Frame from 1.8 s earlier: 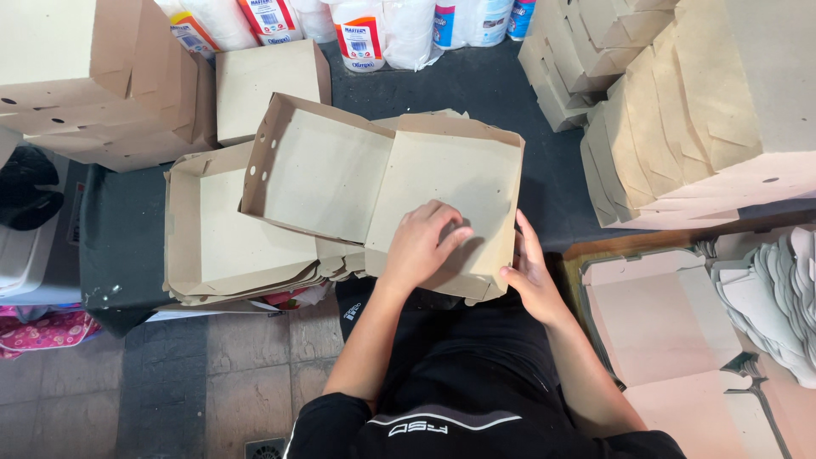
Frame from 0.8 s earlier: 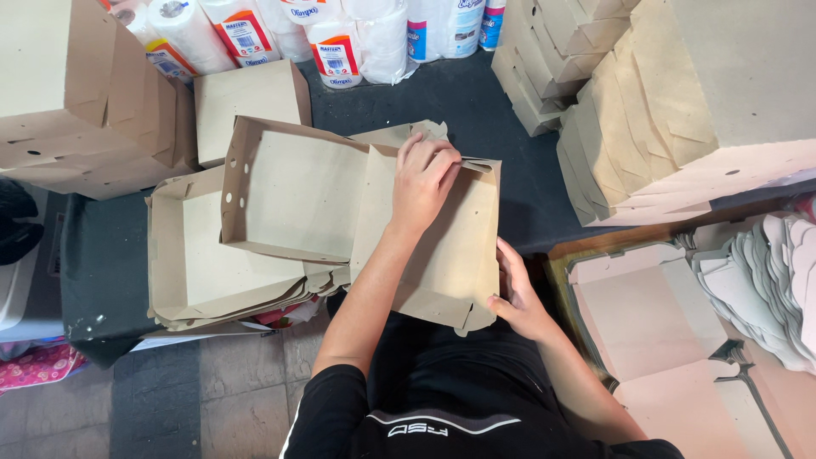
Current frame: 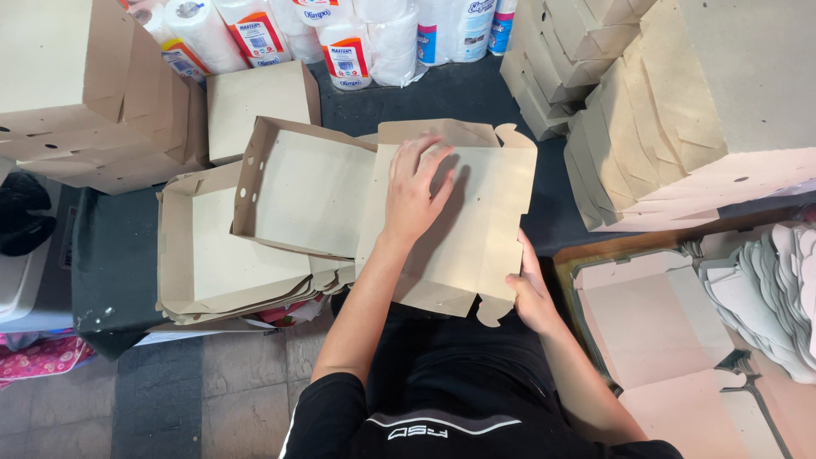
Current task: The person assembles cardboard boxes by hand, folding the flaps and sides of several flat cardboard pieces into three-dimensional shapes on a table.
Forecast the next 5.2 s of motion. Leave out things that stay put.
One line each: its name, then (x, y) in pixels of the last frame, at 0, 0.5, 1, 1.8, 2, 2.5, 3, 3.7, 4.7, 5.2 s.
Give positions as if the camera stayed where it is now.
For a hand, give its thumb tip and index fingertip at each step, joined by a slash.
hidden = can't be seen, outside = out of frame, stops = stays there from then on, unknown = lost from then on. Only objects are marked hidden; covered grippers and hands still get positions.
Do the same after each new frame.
brown cardboard clamshell box: (372, 207) (393, 201) (395, 195) (402, 195) (416, 201) (424, 214) (422, 215) (432, 213) (435, 204) (434, 202)
left hand: (448, 171)/(449, 151) (429, 271)/(430, 241) (403, 274)/(409, 257) (397, 244)/(397, 243) (414, 250)/(420, 249) (418, 270)/(425, 257) (413, 268)/(418, 268) (396, 283)/(392, 275) (354, 325)/(358, 326) (359, 314)/(369, 319)
right hand: (505, 274)/(514, 225) (543, 236)/(545, 205) (576, 224)/(549, 214) (470, 253)/(462, 238) (454, 258)/(452, 240) (441, 266)/(435, 266) (435, 271)/(435, 271) (462, 258)/(447, 263) (478, 247)/(460, 253) (441, 278)/(430, 276)

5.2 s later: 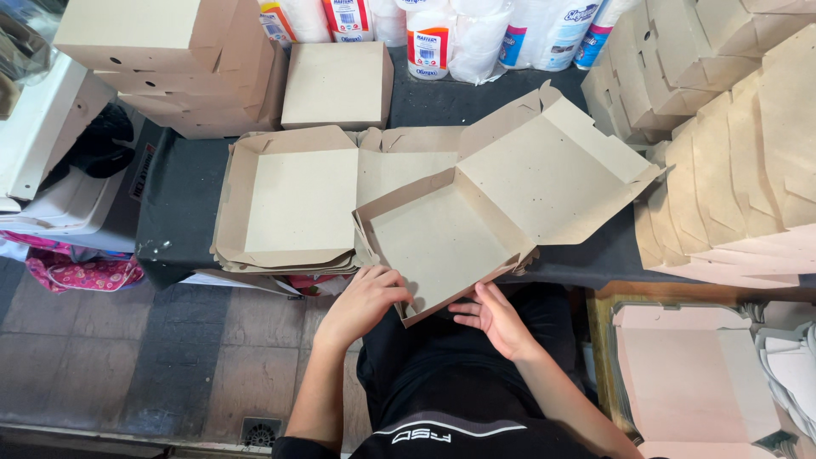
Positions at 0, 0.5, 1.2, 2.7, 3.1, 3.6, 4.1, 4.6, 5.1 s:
left hand: (396, 301)/(406, 308) (414, 303)/(407, 295) (353, 206)/(357, 194) (354, 228)/(362, 228) (361, 228)/(363, 234) (362, 228)/(364, 236) (366, 236)/(372, 231) (367, 233)/(367, 235) (369, 232)/(369, 222)
right hand: (482, 284)/(471, 280) (469, 287)/(465, 279) (464, 310)/(456, 298) (474, 303)/(466, 294) (474, 303)/(465, 294) (476, 302)/(469, 292) (477, 293)/(473, 286) stops

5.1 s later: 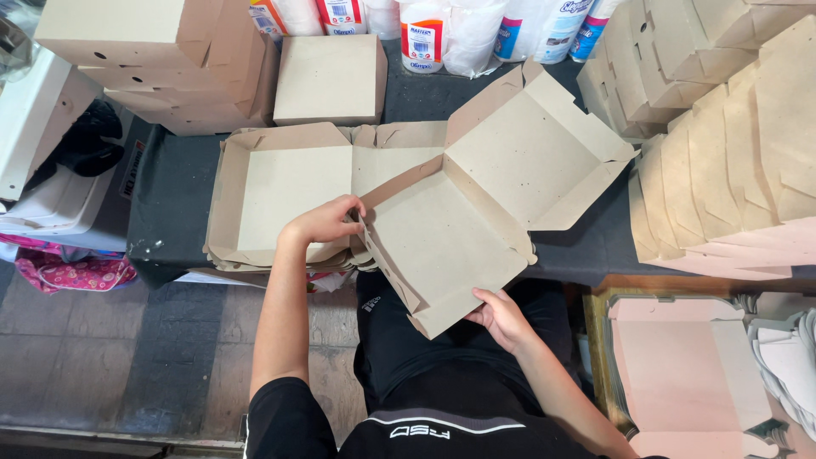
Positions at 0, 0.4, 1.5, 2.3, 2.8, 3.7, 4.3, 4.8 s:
brown cardboard clamshell box: (486, 196) (489, 193) (488, 197) (494, 195) (496, 195) (485, 191) (474, 183) (418, 201)
left hand: (364, 229)/(364, 218) (377, 186)/(379, 179) (428, 172)/(431, 165) (430, 177)/(436, 153) (396, 218)/(391, 186) (400, 291)/(357, 260) (327, 289)/(307, 257) (246, 267)/(248, 245)
right hand: (476, 288)/(471, 279) (482, 282)/(475, 284) (491, 282)/(482, 287) (515, 265)/(512, 262) (561, 244)/(553, 243) (565, 224)/(569, 224) (551, 239)/(554, 231) (491, 261)/(492, 246)

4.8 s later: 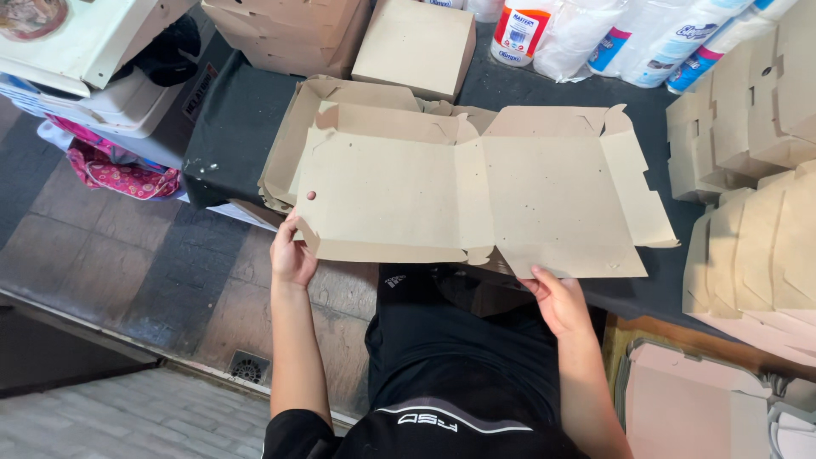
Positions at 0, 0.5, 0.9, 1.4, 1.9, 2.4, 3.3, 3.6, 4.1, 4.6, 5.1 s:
brown cardboard clamshell box: (478, 194) (440, 175) stops
brown cardboard clamshell box: outside outside outside outside outside outside outside outside outside (656, 189) (548, 204)
left hand: (299, 214)/(304, 193) (263, 198)/(274, 180) (331, 227)/(302, 218) (447, 245)/(445, 220) (445, 256)/(444, 235) (495, 265)/(491, 247) (600, 336)/(610, 326) (600, 333)/(611, 323) (596, 322)/(606, 312) (574, 291)/(582, 270) (553, 259)/(570, 223)
right hand: (535, 273)/(538, 258) (478, 250)/(472, 257) (458, 249)/(441, 252) (499, 263)/(487, 260) (551, 255)/(553, 241) (577, 275)/(572, 265) outside outside outside (663, 318)/(765, 313) (592, 270)/(648, 244)

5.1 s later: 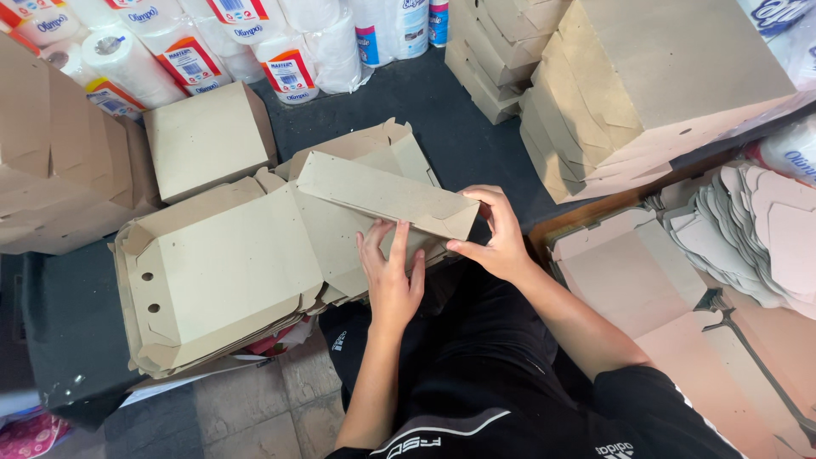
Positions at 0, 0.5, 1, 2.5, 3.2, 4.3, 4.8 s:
brown cardboard clamshell box: (389, 208) (385, 201) (399, 200) (393, 212) (330, 224) (323, 233) (322, 237)
left hand: (419, 251)/(404, 218) (408, 236)/(397, 204) (427, 263)/(389, 213) (345, 286)/(310, 266) (339, 293)/(308, 297) (438, 276)/(430, 279) (442, 278)/(430, 265)
right hand: (444, 243)/(466, 196) (456, 227)/(453, 183) (483, 184)/(482, 153) (479, 185)/(484, 173) (460, 188)/(461, 163) (452, 219)/(449, 176) (463, 228)/(458, 188)

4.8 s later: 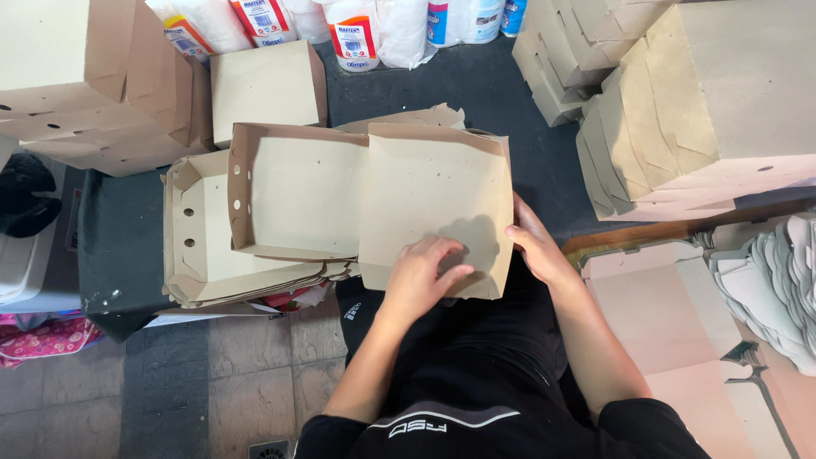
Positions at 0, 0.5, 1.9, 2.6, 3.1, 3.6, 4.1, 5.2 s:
brown cardboard clamshell box: (365, 204) (361, 217) (355, 220) (355, 218) (358, 216) (381, 198) (379, 196) (416, 206)
left hand: (472, 269)/(462, 254) (448, 172)/(448, 144) (444, 175)/(456, 179) (434, 181)/(450, 188) (440, 167)/(443, 178) (411, 206)/(409, 197) (378, 274)/(371, 243) (418, 264)/(421, 264)
right hand: (503, 224)/(505, 183) (495, 254)/(495, 201) (488, 277)/(491, 218) (487, 279)/(491, 219) (512, 260)/(498, 246) (515, 212)/(509, 203) (530, 196)/(528, 185) (438, 263)/(433, 254)

